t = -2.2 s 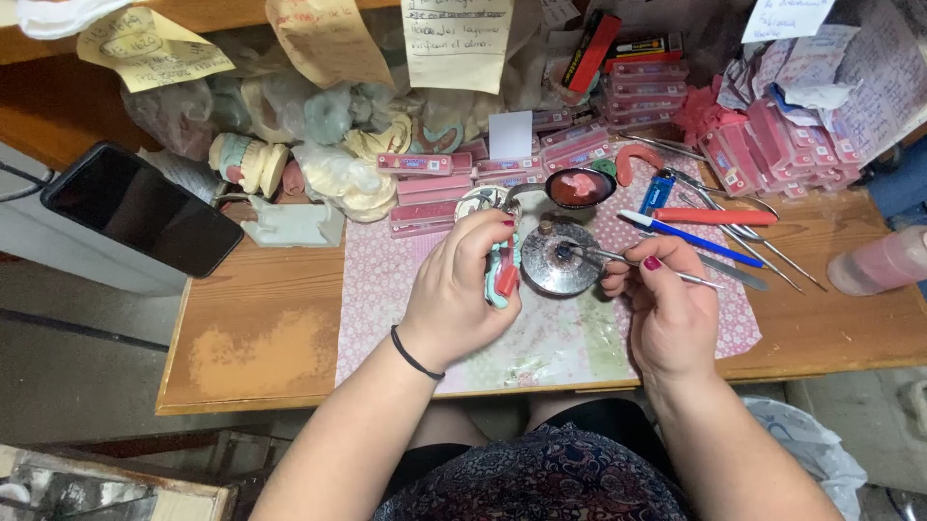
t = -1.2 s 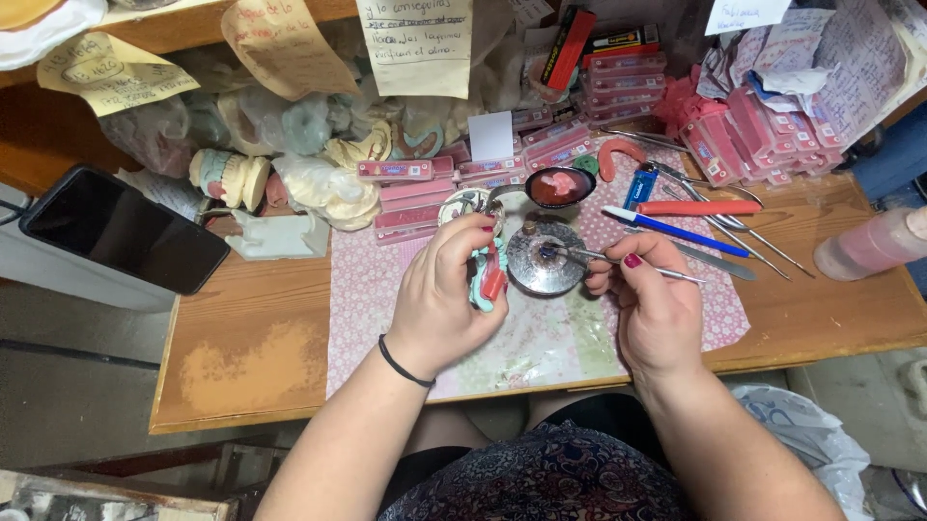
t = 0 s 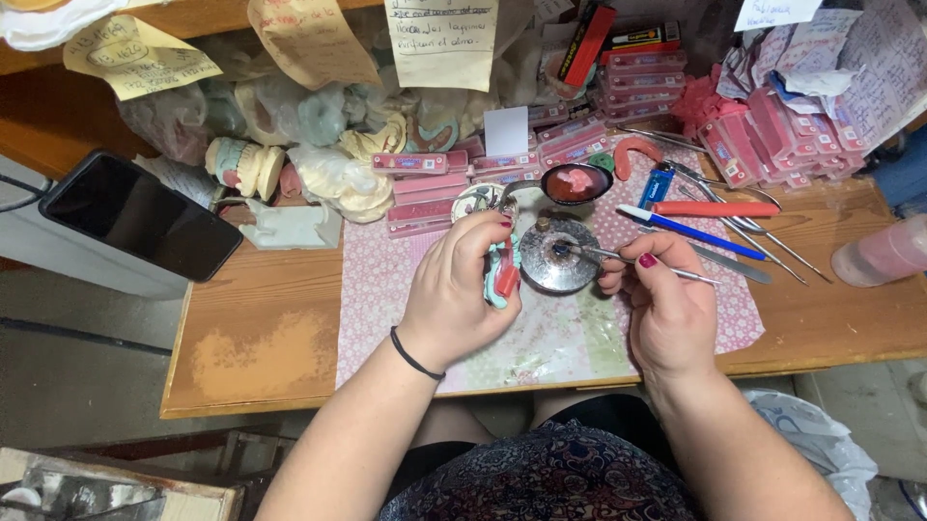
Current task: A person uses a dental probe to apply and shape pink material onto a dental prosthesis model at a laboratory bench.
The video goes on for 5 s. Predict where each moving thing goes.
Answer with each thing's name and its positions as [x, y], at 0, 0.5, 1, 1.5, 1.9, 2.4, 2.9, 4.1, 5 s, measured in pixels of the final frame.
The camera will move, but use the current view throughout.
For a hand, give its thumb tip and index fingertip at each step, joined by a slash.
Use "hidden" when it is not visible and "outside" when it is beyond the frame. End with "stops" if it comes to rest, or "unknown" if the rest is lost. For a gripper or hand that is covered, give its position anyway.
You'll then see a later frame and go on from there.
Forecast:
metal dental wax probe: [640, 265] [639, 264] [637, 267] [600, 293] [598, 294] [597, 305] [598, 303] [584, 319] [588, 305]
right hand: [641, 258]/[628, 254] [641, 259]/[630, 253] [640, 265]/[625, 259] [602, 296]/[577, 287] [600, 297]/[577, 291] [586, 310]/[563, 304] [588, 310]/[565, 306] [573, 321]/[552, 314] [582, 309]/[562, 299]

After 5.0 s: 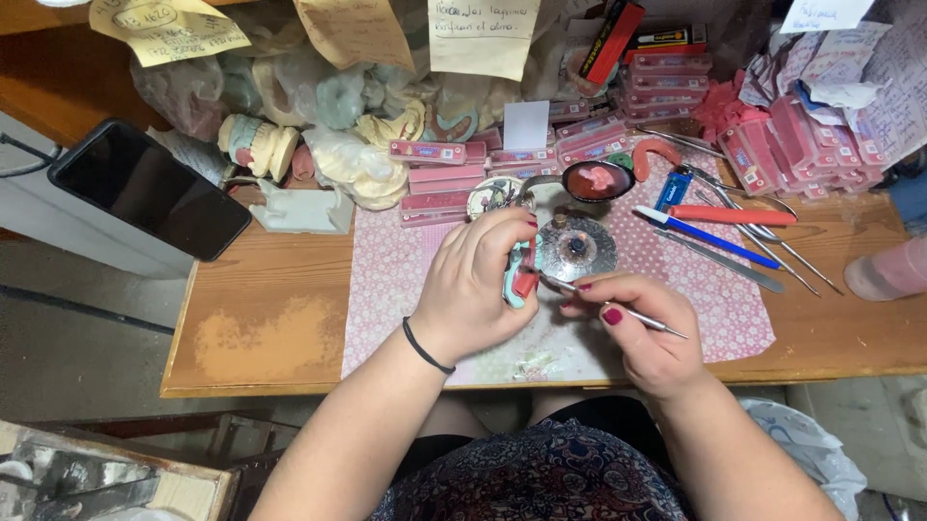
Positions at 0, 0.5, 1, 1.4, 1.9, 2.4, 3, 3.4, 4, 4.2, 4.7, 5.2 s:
metal dental wax probe: [608, 304] [680, 219] [634, 270] [610, 288] [609, 294] [610, 295] [614, 305] [618, 300] [661, 257] [663, 258] [661, 259] [690, 218]
right hand: [602, 307]/[582, 296] [691, 211]/[673, 207] [644, 263]/[625, 258] [611, 290]/[595, 282] [608, 297]/[593, 286] [608, 302]/[589, 294] [613, 302]/[594, 295] [619, 303]/[601, 298] [667, 245]/[647, 243] [668, 246]/[650, 244] [668, 247]/[651, 245] [690, 207]/[672, 204]

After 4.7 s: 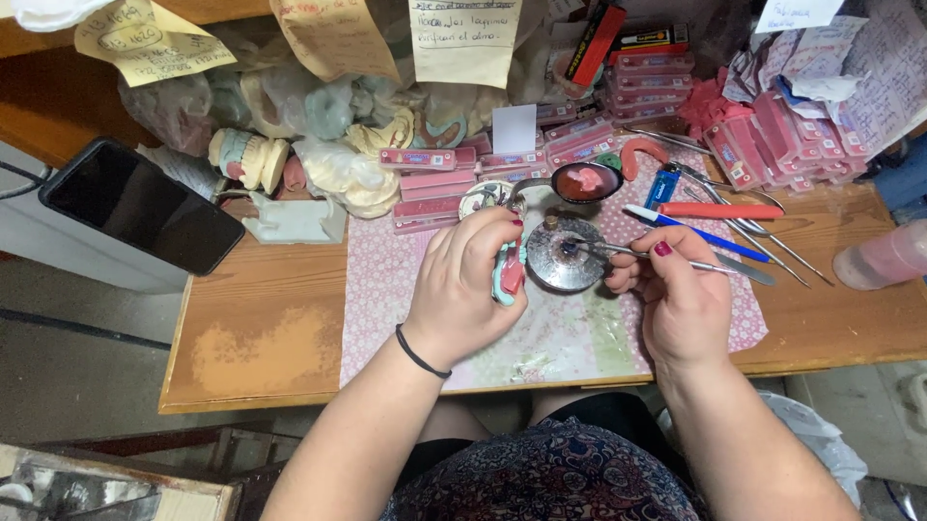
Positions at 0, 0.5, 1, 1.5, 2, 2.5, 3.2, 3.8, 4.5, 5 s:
metal dental wax probe: [650, 258] [677, 217] [653, 242] [599, 279] [599, 284] [605, 283] [616, 286] [602, 285] [601, 298] [598, 296]
right hand: [657, 246]/[640, 245] [676, 205]/[659, 203] [661, 231]/[639, 231] [591, 276]/[575, 275] [589, 284]/[573, 282] [612, 289]/[593, 284] [608, 288]/[590, 281] [603, 287]/[586, 277] [608, 296]/[591, 289] [599, 298]/[584, 289]

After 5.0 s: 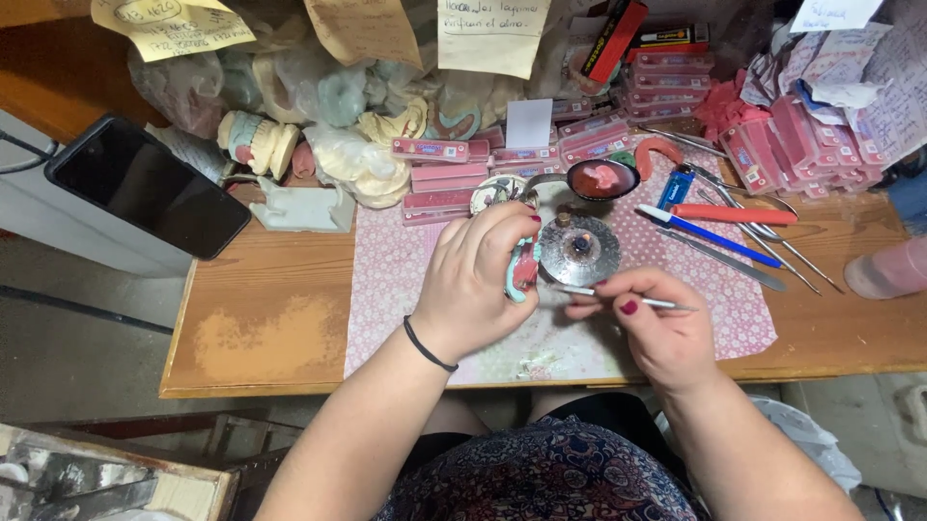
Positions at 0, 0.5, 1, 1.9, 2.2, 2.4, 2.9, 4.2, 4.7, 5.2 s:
metal dental wax probe: [613, 297] [611, 296] [715, 215] [731, 247] [706, 267] [688, 274] [620, 270] [598, 307] stops
teal dental cast model: [519, 268] [519, 270] [527, 266] [529, 260] [537, 255] [542, 264] [558, 310] [535, 315] stops
pink wax denture piece: [527, 269] [527, 270] [526, 270] [526, 267] [526, 270] [530, 278] [545, 309] [528, 300] stops
left hand: [518, 278]/[536, 222] [520, 280]/[537, 222] [524, 272]/[532, 225] [530, 278]/[528, 201] [527, 289]/[528, 184] [527, 302]/[539, 197] [530, 335]/[566, 232] [536, 341]/[538, 251] [533, 341]/[540, 254] [527, 340]/[539, 260]
right hand: [613, 298]/[598, 288] [616, 298]/[596, 289] [711, 208]/[699, 200] [733, 250]/[722, 229] [700, 283]/[675, 263] [652, 287]/[664, 275] [580, 320]/[607, 289] [575, 329]/[589, 331] [577, 330]/[594, 335] [570, 335]/[591, 340]

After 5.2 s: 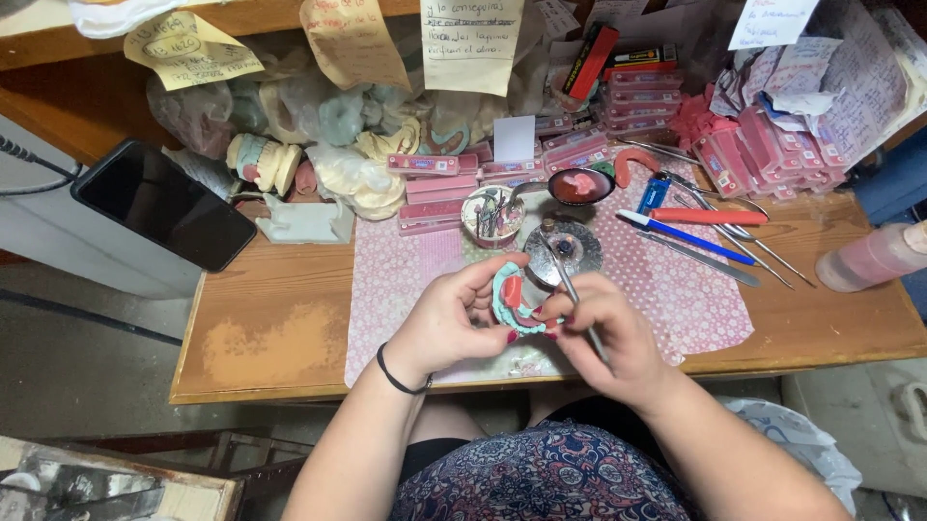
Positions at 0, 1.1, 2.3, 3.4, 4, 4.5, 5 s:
metal dental wax probe: [574, 298] [583, 315] [594, 292] [632, 279] [628, 292] [681, 232] [664, 222]
teal dental cast model: [514, 302] [428, 255] stops
pink wax denture piece: [517, 300] [529, 288] [515, 263] [510, 268] [512, 293] [504, 266] [501, 265]
left hand: [517, 335]/[525, 260] [530, 320]/[524, 297] [518, 280]/[518, 276] [517, 284]/[514, 273] [516, 309]/[515, 288] [518, 288]/[505, 261] [514, 285]/[500, 263]
right hand: [554, 326]/[572, 330] [547, 325]/[570, 332] [550, 314]/[570, 305] [597, 287]/[610, 283] [605, 283]/[598, 258] [671, 219]/[660, 219] [675, 214]/[655, 211]

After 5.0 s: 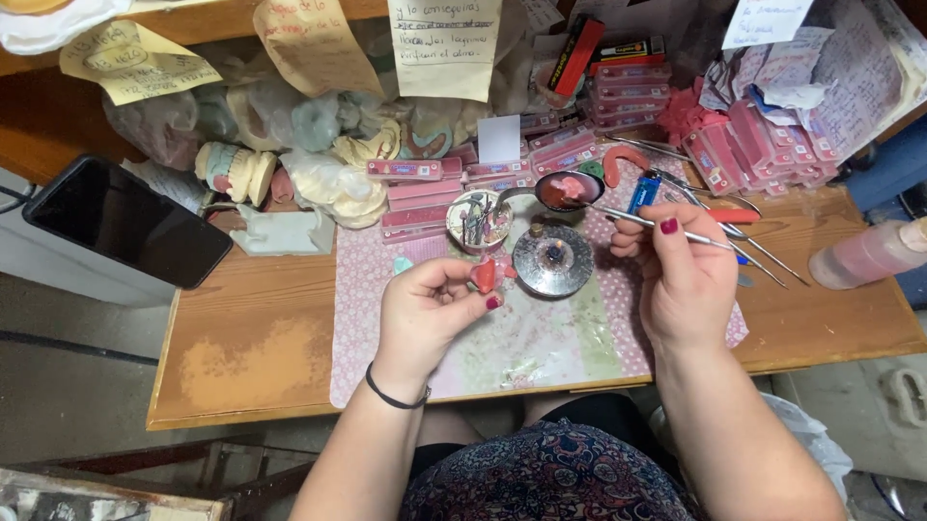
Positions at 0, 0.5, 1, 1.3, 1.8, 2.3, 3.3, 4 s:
metal dental wax probe: [655, 226] [592, 292] [589, 300] [588, 302] [592, 301] [592, 304] [634, 264] [635, 265]
right hand: [665, 218]/[645, 213] [599, 296]/[584, 290] [594, 304]/[579, 297] [593, 307]/[579, 297] [602, 306]/[586, 296] [597, 309]/[587, 301] [639, 249]/[627, 254] [641, 249]/[619, 252]

